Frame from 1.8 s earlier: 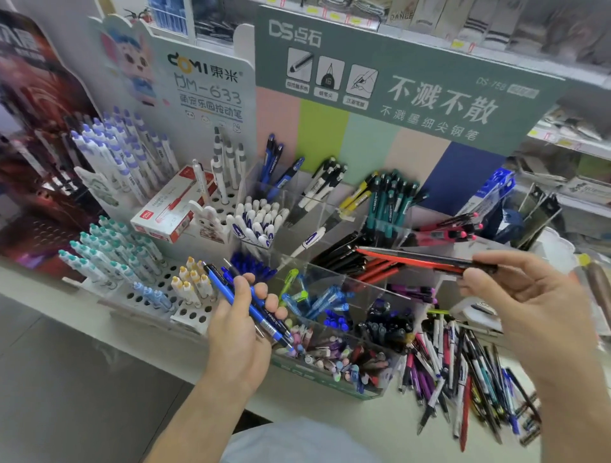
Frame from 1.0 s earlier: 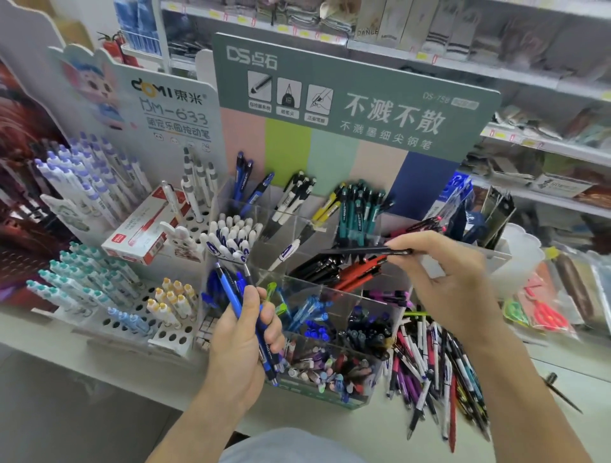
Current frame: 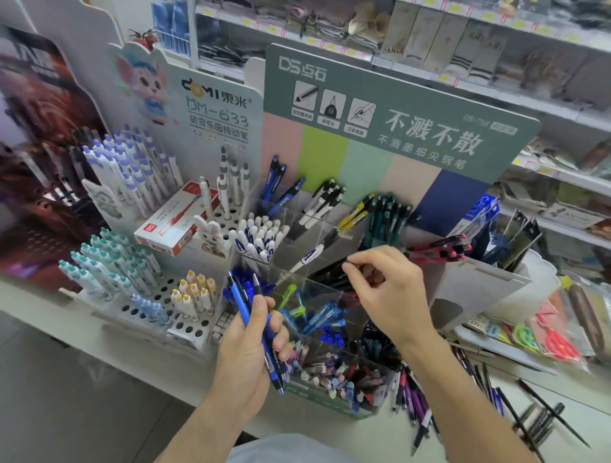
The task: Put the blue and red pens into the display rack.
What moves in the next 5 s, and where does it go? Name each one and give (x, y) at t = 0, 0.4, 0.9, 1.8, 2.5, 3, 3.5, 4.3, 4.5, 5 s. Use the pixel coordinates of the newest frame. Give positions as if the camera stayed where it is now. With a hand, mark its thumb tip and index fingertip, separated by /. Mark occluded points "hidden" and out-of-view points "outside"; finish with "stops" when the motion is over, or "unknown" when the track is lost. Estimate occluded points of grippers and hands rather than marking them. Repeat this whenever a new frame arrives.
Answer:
bunch of blue and black pens: (256, 327) (254, 332) (270, 331) (264, 318) (274, 311) (298, 325) (343, 305) (302, 289) (300, 291) (307, 287)
clear pen with blue cap: hidden hidden (284, 328) (272, 302) (292, 306) (290, 311) (287, 315) (274, 278) (264, 274) (274, 275)
left hand: (262, 296)/(274, 303) (261, 298)/(274, 309) (284, 312)/(294, 301) (278, 301)/(287, 280) (287, 301)/(302, 308) (309, 320)/(325, 335) (286, 310)/(307, 317) (281, 265)/(307, 277) (275, 267)/(307, 270) (295, 272)/(294, 274)
right hand: (348, 265)/(350, 260) (362, 278)/(367, 258) (340, 253)/(345, 244) (351, 304)/(343, 296) (346, 288)/(342, 274) (298, 297)/(304, 301) (365, 286)/(368, 282) (317, 308)/(328, 307) (314, 308)/(325, 306) (329, 302)/(335, 299)

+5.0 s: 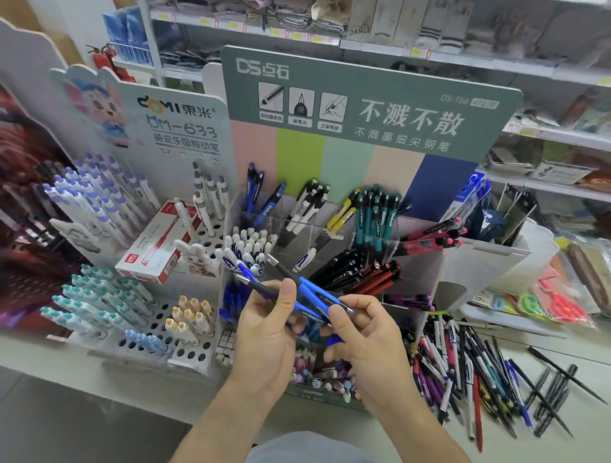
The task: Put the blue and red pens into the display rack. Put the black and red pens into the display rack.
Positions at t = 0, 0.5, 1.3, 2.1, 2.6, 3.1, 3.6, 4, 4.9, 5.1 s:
bunch of blue and black pens: (305, 296) (301, 292) (275, 238) (259, 202) (259, 202) (259, 202) (259, 202) (259, 202) hidden hidden
clear pen with blue cap: (267, 291) (249, 294) (208, 267) (207, 255) (251, 299) (237, 303) (230, 305) (228, 305) hidden hidden
left hand: (289, 284)/(289, 287) (276, 284)/(283, 289) (236, 231)/(243, 237) (234, 276)/(238, 255) (234, 328)/(223, 302) (252, 327)/(237, 297) (248, 315)/(241, 295) (336, 357)/(333, 360) (502, 399)/(478, 377) (506, 390)/(473, 363)
right hand: (329, 310)/(336, 305) (340, 300)/(336, 287) (305, 220)/(299, 217) (252, 219)/(252, 209) (269, 294)/(266, 288) (252, 293)/(260, 291) (250, 300)/(247, 291) (380, 377)/(381, 374) (545, 396)/(559, 386) (529, 393)/(530, 373)

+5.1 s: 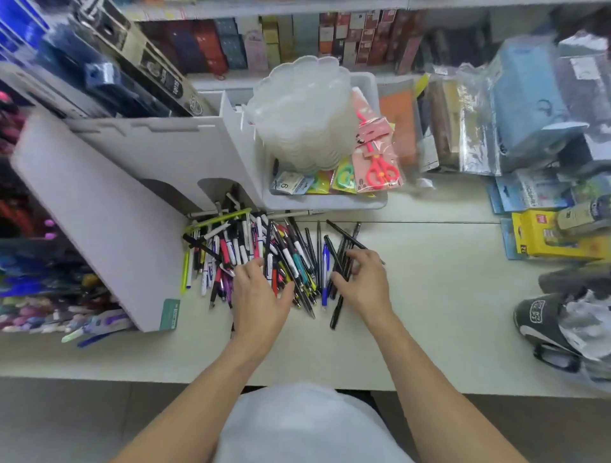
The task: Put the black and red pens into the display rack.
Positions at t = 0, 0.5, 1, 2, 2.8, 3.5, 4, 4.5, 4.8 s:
bunch of assorted pens: (298, 264) (287, 255) (284, 258) (277, 270) (282, 287) (291, 298) (305, 304) (312, 299) (316, 300)
teal pen: (301, 255) (295, 256) (292, 257) (283, 278) (281, 291) (297, 322) (298, 327) (307, 296) (315, 293)
clear pen with blue cap: (326, 274) hidden hidden (288, 320) (280, 340) (292, 353) (293, 356) (292, 343) (303, 341)
red pen: (275, 282) (275, 282) (244, 301) (246, 309) (261, 353) (287, 371) (309, 383) (286, 376) (310, 371)
left hand: (292, 281)/(261, 261) (287, 266)/(258, 253) (273, 267)/(259, 249) (289, 257)/(290, 265) (300, 279)/(297, 286) (319, 315)/(316, 301) (324, 333)/(319, 315) (328, 315)/(321, 306) (332, 318)/(334, 302)
right hand: (334, 274)/(346, 253) (298, 271)/(317, 250) (278, 273)/(297, 261) (286, 276)/(270, 264) (301, 254)/(314, 243) (272, 286)/(298, 228) (291, 271)/(307, 236) (324, 240)/(332, 243) (337, 230)/(344, 240)

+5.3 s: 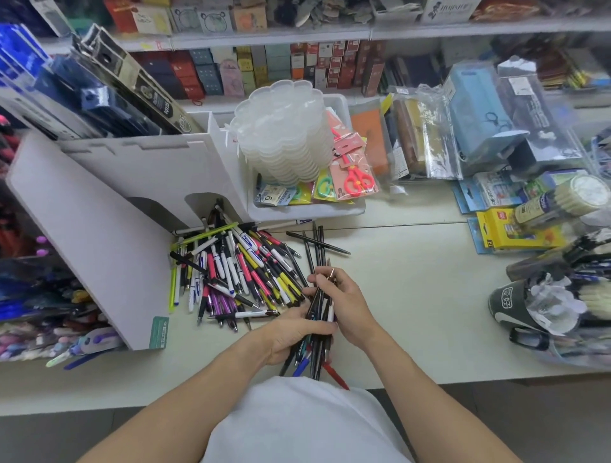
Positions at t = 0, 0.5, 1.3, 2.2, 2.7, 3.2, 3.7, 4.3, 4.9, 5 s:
bunch of assorted pens: (315, 323) (290, 295) (303, 300) (315, 323) (300, 311) (290, 324) (252, 345) (158, 400) (112, 430) (107, 435)
few slim black pens: hidden hidden hidden hidden hidden (283, 315) (248, 340) (163, 370) (128, 372) (136, 364)
teal pen: (305, 344) (302, 334) (297, 318) (306, 347) (290, 329) (282, 351) (233, 375) (142, 436) outside outside
clear pen with blue cap: (304, 363) hidden hidden hidden hidden (311, 357) hidden hidden outside outside
red pen: (332, 372) (322, 323) (319, 303) (332, 351) (316, 318) (309, 331) (268, 356) (178, 410) (119, 444) (119, 446)
left hand: (337, 333)/(333, 324) (308, 291)/(304, 290) (318, 301)/(327, 293) (340, 342)/(333, 321) (326, 311)/(326, 297) (320, 314)/(322, 305) (272, 326)/(282, 322) (186, 382)/(202, 363) (131, 421)/(145, 408) (130, 417)/(147, 403)
right hand: (317, 274)/(314, 272) (314, 307)/(312, 299) (319, 300)/(326, 290) (308, 291)/(311, 268) (312, 288)/(312, 265) (295, 286)/(285, 252) (267, 274)/(268, 270) (137, 342)/(165, 322) (139, 318)/(139, 327) (158, 309)/(155, 315)

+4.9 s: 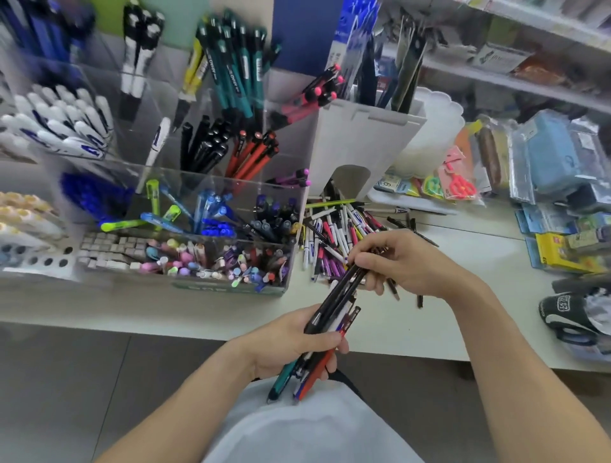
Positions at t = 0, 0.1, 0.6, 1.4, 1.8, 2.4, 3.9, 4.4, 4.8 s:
bunch of assorted pens: (315, 344) (313, 347) (313, 342) (204, 264) (86, 223) (46, 184) (48, 218) (98, 223) (136, 228)
few slim black pens: (336, 298) (342, 292) (358, 235) (285, 220) (194, 205) (206, 149) (186, 132) (186, 137) (186, 137)
teal pen: (285, 374) (285, 378) (302, 376) (235, 312) (103, 280) (65, 240) (32, 270) (94, 271) (133, 272)
clear pen with blue cap: (305, 382) (305, 383) (326, 385) (251, 292) (190, 269) (92, 230) (76, 264) hidden hidden
red pen: (326, 355) (326, 356) (316, 357) (234, 281) (118, 261) (84, 221) (67, 251) (128, 231) (167, 252)
left hand: (341, 336)/(340, 331) (343, 333)/(341, 327) (342, 333)/(331, 326) (228, 211)/(236, 231) (108, 185)/(130, 186) (88, 141)/(94, 165) (87, 165)/(93, 201) (117, 168)/(154, 188) (149, 184)/(175, 201)
right hand: (356, 255)/(352, 262) (372, 250)/(365, 255) (405, 212)/(395, 212) (338, 200)/(326, 199) (247, 195)/(227, 194) (232, 133)/(226, 133) (166, 122)/(169, 100) (79, 275)/(116, 241) (109, 323)/(138, 248)

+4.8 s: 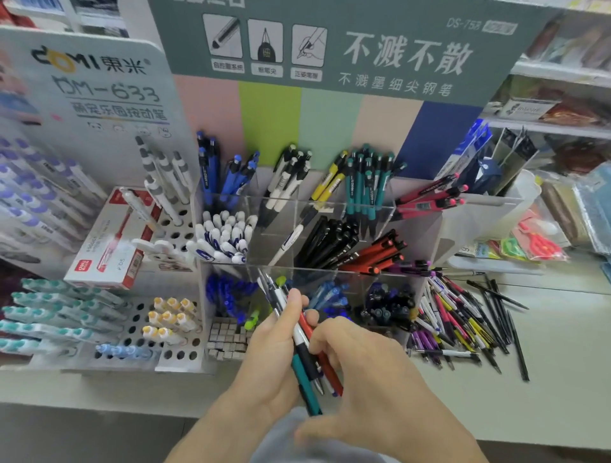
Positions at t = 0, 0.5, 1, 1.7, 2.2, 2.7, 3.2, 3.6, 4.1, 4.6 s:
bunch of assorted pens: (298, 334) (301, 332) (308, 329) (292, 338) (290, 337) (302, 342) (290, 344) (192, 367) (159, 393) (174, 381)
teal pen: (305, 380) (339, 332) (350, 309) (434, 173) (355, 202) (355, 202) (355, 202) hidden hidden hidden
clear pen with blue cap: hidden hidden hidden (317, 343) (316, 333) (338, 325) (337, 312) (265, 267) (240, 286) (227, 294)
red pen: (319, 353) (322, 347) (327, 347) (309, 350) (306, 344) (321, 351) (311, 356) (213, 371) (183, 388) (199, 380)
left hand: (299, 289)/(315, 300) (304, 295)/(317, 292) (301, 285)/(320, 291) (302, 297)/(329, 303) (316, 310)/(330, 310) (322, 311)/(338, 300) (318, 326)/(326, 320) (209, 334)/(224, 329) (173, 356)/(186, 349) (188, 347)/(202, 336)
right hand: (300, 440)/(315, 359) (364, 341)/(362, 332) (383, 318)/(381, 316) (457, 168)/(494, 154) (379, 187)/(387, 153) (337, 295)/(333, 282) (344, 274)/(347, 250) (289, 262)/(292, 251) (261, 276)/(264, 272) (233, 323)/(226, 285)

